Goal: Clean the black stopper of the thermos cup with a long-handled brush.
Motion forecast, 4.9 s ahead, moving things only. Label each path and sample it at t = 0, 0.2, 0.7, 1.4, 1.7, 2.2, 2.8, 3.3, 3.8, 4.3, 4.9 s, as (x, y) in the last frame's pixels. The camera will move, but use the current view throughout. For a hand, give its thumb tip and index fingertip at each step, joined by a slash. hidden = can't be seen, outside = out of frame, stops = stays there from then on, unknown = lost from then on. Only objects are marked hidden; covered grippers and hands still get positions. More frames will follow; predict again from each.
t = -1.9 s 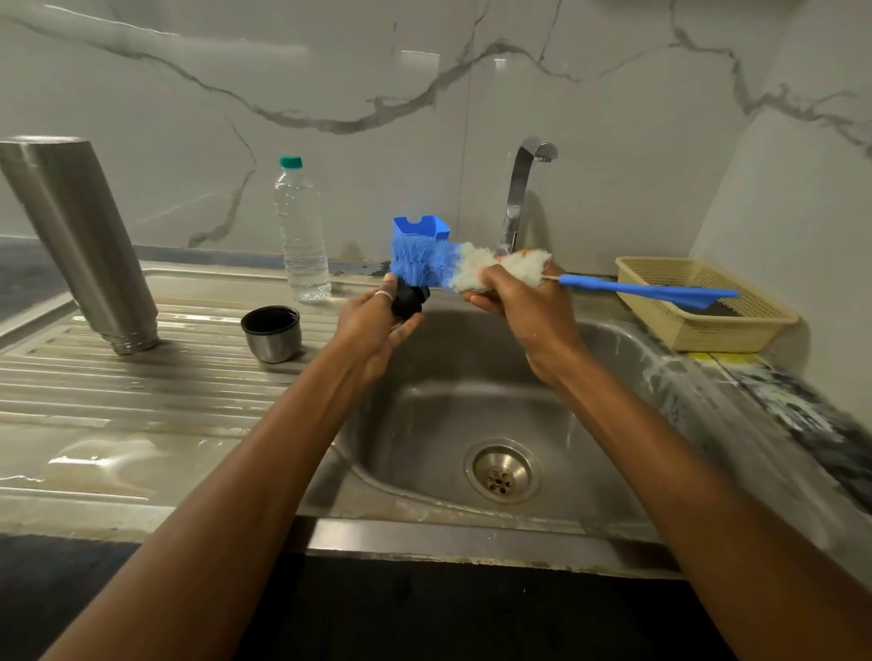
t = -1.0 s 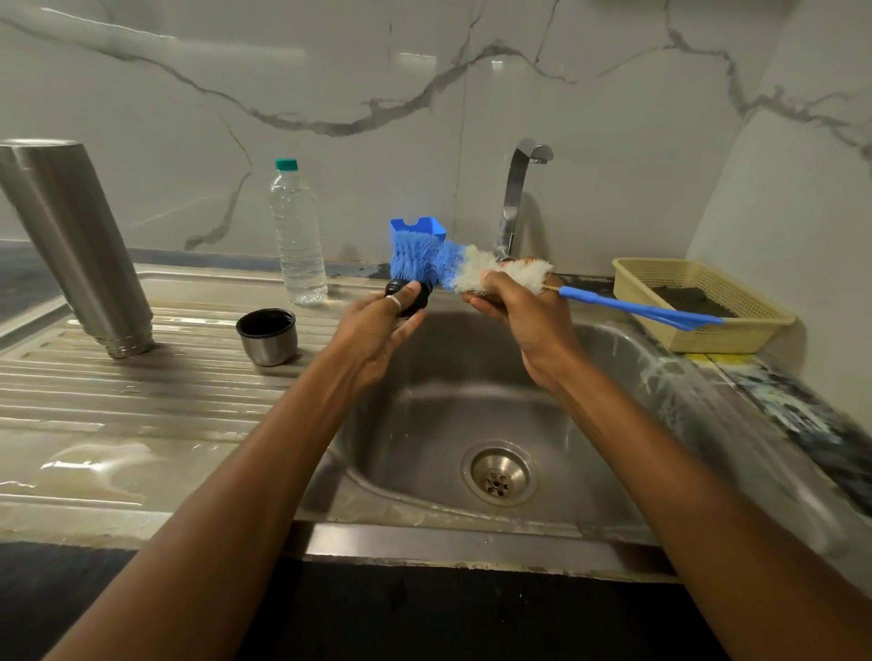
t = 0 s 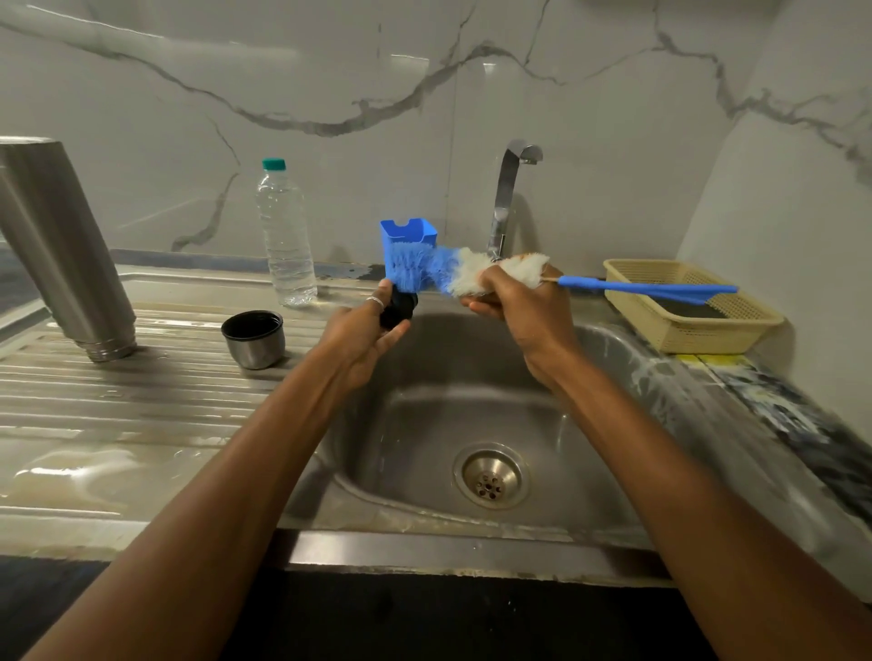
blue and white long-handled bottle brush: (529, 273) (510, 287) (512, 288) (510, 284) (500, 288) (528, 276) (529, 270) (502, 290) (524, 281) (517, 289) (515, 286)
left hand: (389, 284)/(391, 299) (394, 292)/(401, 299) (394, 288)/(404, 299) (382, 292)/(392, 292) (382, 296)/(396, 290) (402, 293)/(404, 298) (389, 280)/(391, 295) (393, 287)/(402, 301) (385, 285)/(396, 297) (399, 295)/(405, 300) (404, 287)/(409, 304)
right hand: (486, 276)/(484, 273) (471, 291)/(470, 287) (473, 291)/(470, 290) (472, 289)/(469, 284) (462, 291)/(461, 286) (490, 277)/(488, 274) (487, 272)/(486, 269) (466, 292)/(467, 290) (482, 282)/(485, 280) (479, 289)/(479, 286) (476, 285)/(480, 280)

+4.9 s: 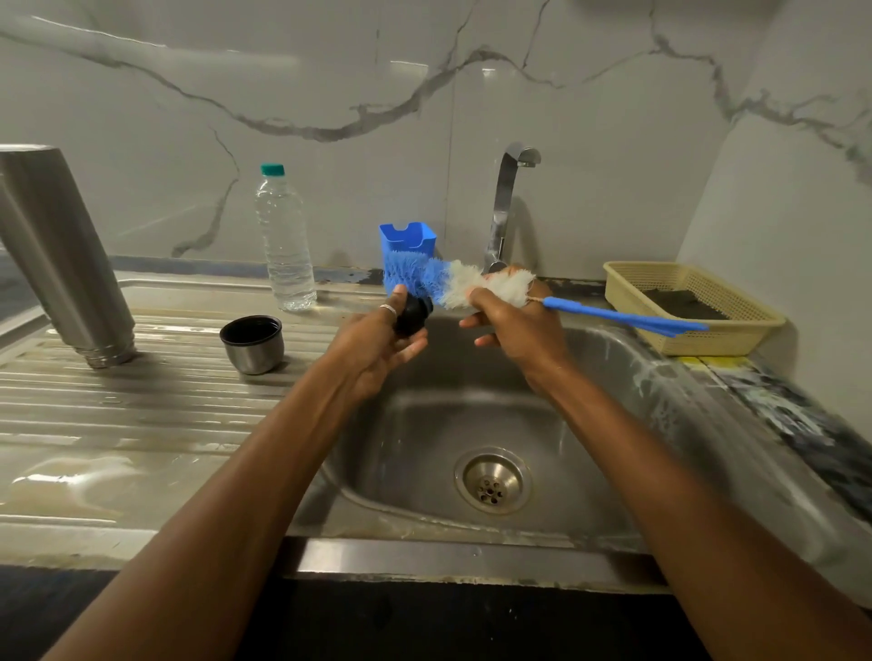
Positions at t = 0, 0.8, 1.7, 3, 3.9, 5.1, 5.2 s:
black thermos stopper: (411, 315) (391, 306) (391, 300) (395, 291) (384, 289) (380, 292) (392, 295)
blue and white long-handled bottle brush: (514, 289) (533, 275) (530, 275) (526, 276) (522, 278) (526, 283) (524, 285)
left hand: (402, 291)/(408, 308) (377, 280)/(388, 295) (398, 287)/(402, 297) (376, 286)/(393, 290) (364, 280)/(380, 288) (357, 281)/(375, 287) (367, 282)/(384, 290)
right hand: (474, 288)/(479, 284) (488, 276)/(490, 275) (486, 271)/(492, 269) (483, 271)/(482, 265) (480, 276)/(480, 274) (485, 280)/(481, 282) (485, 284)/(482, 283)

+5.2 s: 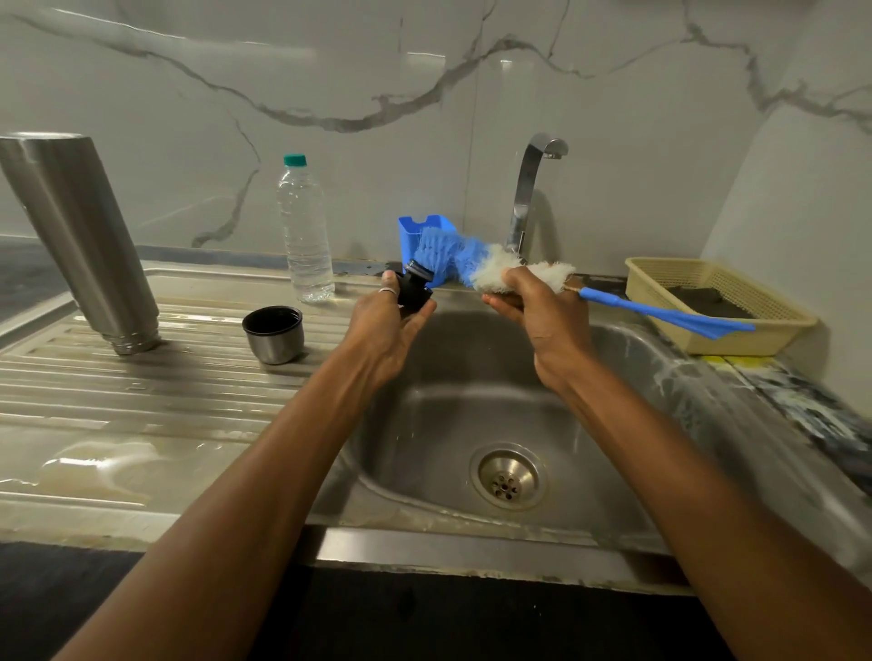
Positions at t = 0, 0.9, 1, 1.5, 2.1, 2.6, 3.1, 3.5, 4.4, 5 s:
black thermos stopper: (414, 286) (416, 293) (423, 294) (422, 294) (418, 295) (418, 292) (412, 295) (425, 301) (430, 312) (435, 305)
left hand: (389, 273)/(406, 281) (432, 281)/(390, 263) (444, 293)/(401, 264) (448, 297)/(388, 265) (441, 289)/(395, 273) (436, 304)/(423, 282) (437, 299)/(414, 284) (438, 308)/(432, 298) (437, 304)/(435, 310) (443, 314)/(445, 306)

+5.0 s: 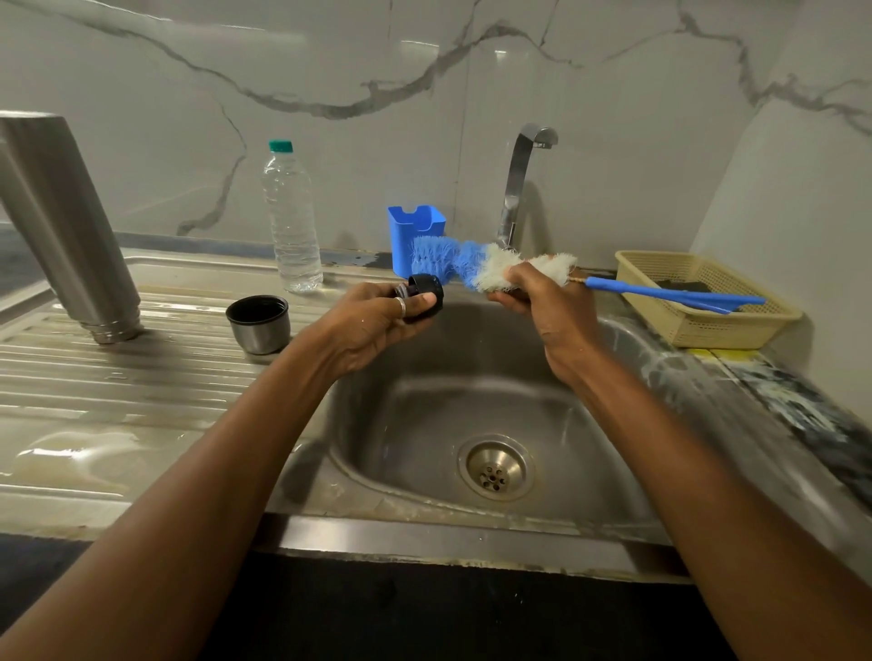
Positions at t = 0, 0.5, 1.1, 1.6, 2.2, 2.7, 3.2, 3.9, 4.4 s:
blue and white long-handled bottle brush: (552, 271) (560, 263) (542, 270) (546, 267) (537, 271) stops
left hand: (430, 305)/(432, 297) (426, 303)/(419, 289) (418, 279)/(420, 294) (418, 277)/(419, 296) (422, 281)/(419, 294) (430, 281)/(428, 296) (420, 276)/(416, 297) (426, 295)/(422, 292) (420, 281)/(417, 282)
right hand: (513, 273)/(509, 271) (517, 266)/(513, 264) (502, 271)/(499, 271) (503, 267)/(499, 269) (497, 270)/(492, 270) (491, 271)/(489, 271) (490, 271)/(490, 271) (496, 268)/(494, 267) (495, 266)/(491, 267)

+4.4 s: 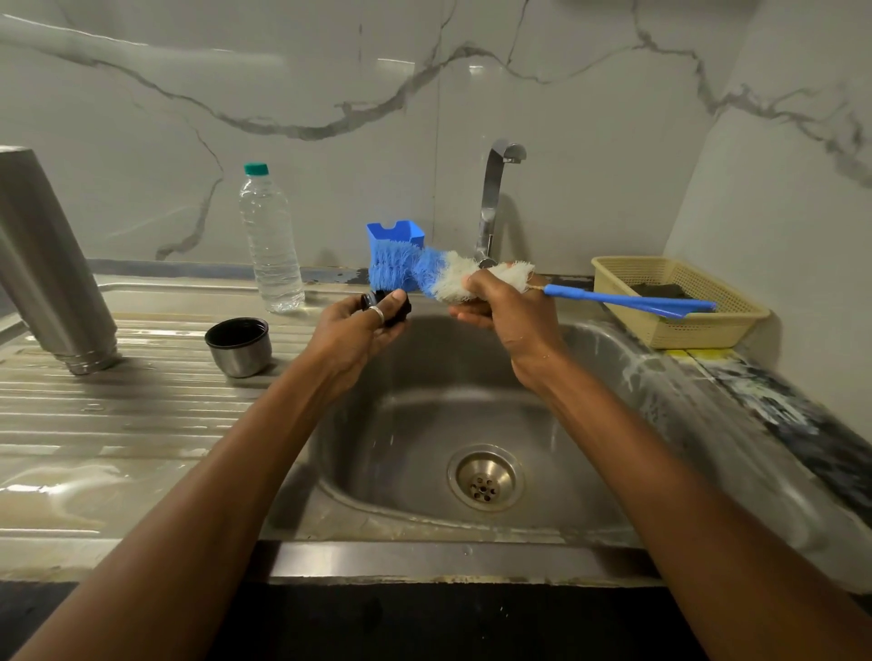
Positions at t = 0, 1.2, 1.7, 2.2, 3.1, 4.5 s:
black thermos stopper: (388, 307) (381, 300) (389, 294) (390, 298) (363, 292) (359, 295)
left hand: (400, 296)/(397, 297) (391, 284)/(392, 298) (373, 279)/(387, 288) (359, 275)/(390, 294) (349, 302)/(377, 296) (348, 310)/(371, 301)

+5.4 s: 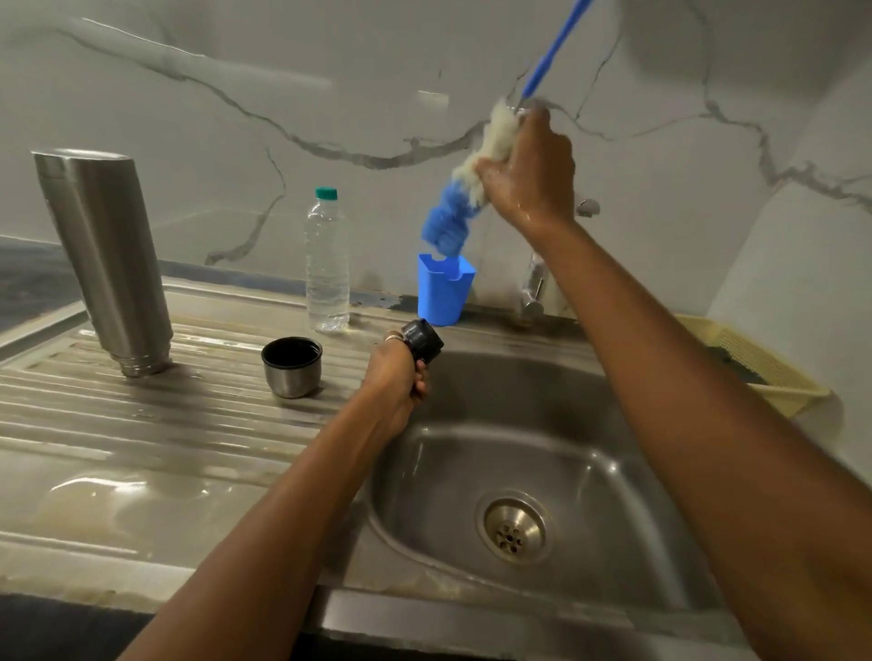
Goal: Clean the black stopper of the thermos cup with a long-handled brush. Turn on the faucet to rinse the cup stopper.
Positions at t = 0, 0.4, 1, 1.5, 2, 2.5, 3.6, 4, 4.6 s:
black thermos stopper: (421, 341) (424, 342) (427, 342) (460, 355) (466, 357) (468, 357) (540, 346) (554, 355) (539, 337)
blue and white long-handled bottle brush: (503, 129) (476, 144) (462, 209) stops
left hand: (400, 348)/(423, 346) (400, 343)/(424, 348) (404, 337)/(429, 346) (433, 336)/(459, 358) (442, 337)/(463, 361) (443, 336)/(465, 358) (545, 343)/(537, 318) (556, 329)/(555, 334) (525, 342)/(533, 330)
right hand: (491, 146)/(522, 123) (473, 162)/(487, 141) (459, 221)/(472, 210) (542, 294)/(546, 306) (530, 297)/(533, 290) (527, 304)/(527, 302) (546, 323)/(536, 322) (561, 332)/(534, 348) (536, 334)/(544, 315)

